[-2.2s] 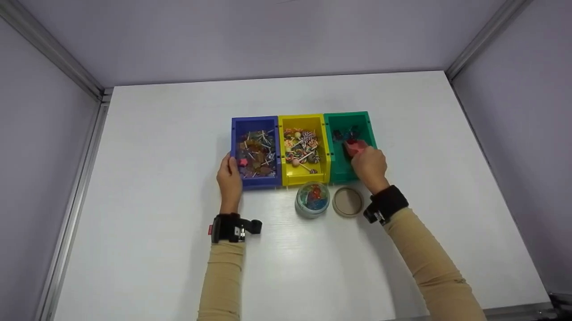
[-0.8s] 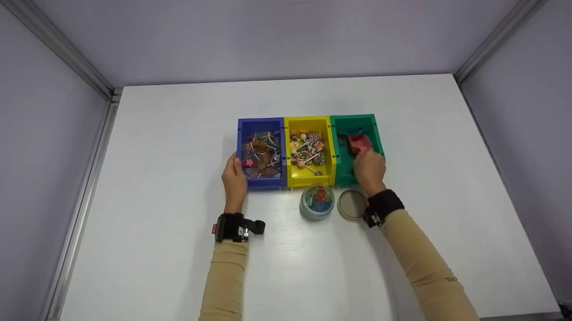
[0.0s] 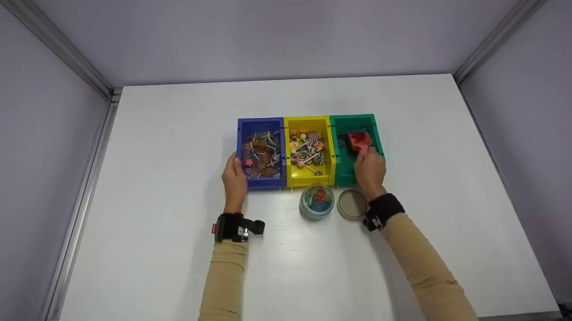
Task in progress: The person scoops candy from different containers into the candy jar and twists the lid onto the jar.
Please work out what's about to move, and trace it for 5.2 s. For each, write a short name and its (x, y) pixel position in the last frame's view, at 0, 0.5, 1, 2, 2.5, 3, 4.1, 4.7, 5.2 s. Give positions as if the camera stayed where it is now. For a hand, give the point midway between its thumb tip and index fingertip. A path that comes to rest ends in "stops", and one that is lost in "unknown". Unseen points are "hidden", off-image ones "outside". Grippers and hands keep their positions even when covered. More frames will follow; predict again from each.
pink plastic scoop: (361, 144) (361, 143) (360, 143) (363, 148) (364, 156) (359, 171) (344, 199) (339, 200) (337, 198)
bunch of red and blue wrapped candies: (357, 139) (356, 138) (355, 138) (356, 141) (356, 148) (349, 165) (331, 196) (326, 199) (326, 199)
right hand: (362, 151) (363, 152) (363, 152) (366, 158) (369, 167) (368, 181) (357, 205) (348, 205) (349, 202)

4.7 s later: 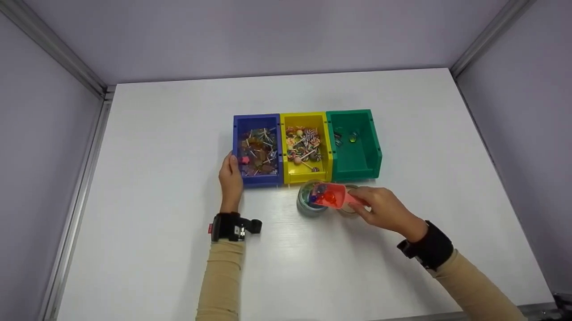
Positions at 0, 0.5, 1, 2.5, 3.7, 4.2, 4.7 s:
pink plastic scoop: (336, 196) (334, 194) (337, 193) (345, 191) (340, 197) (342, 193) (357, 178)
right hand: (346, 201) (346, 198) (349, 196) (359, 194) (353, 199) (357, 198) (372, 185)

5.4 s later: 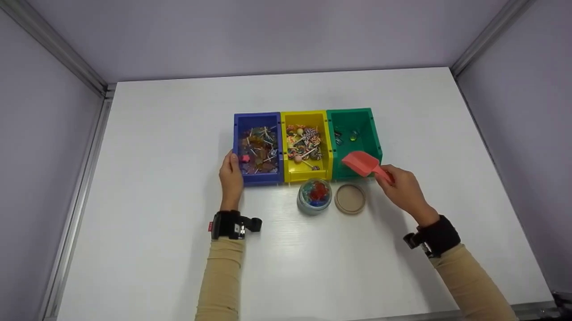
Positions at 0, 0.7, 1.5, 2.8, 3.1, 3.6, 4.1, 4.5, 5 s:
left hand: (235, 151) (236, 152) (236, 151) (236, 152) (236, 152) (235, 150) (232, 153) (256, 168) (304, 188)
right hand: (375, 172) (370, 168) (368, 169) (368, 175) (368, 178) (373, 186) (370, 191) (357, 200) (343, 200)

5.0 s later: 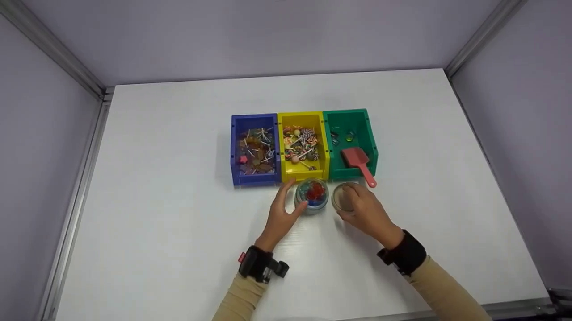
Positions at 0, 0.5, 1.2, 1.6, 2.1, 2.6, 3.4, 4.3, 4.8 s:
beige round jar lid: (347, 198) (346, 198) (343, 198) (344, 200) (348, 183) (336, 177) (319, 189) (312, 193) (312, 193)
left hand: (301, 188) (310, 192) stops
right hand: (339, 199) (341, 197) (337, 192) (343, 194) (344, 181) (339, 171) (318, 187) (311, 193) (310, 193)

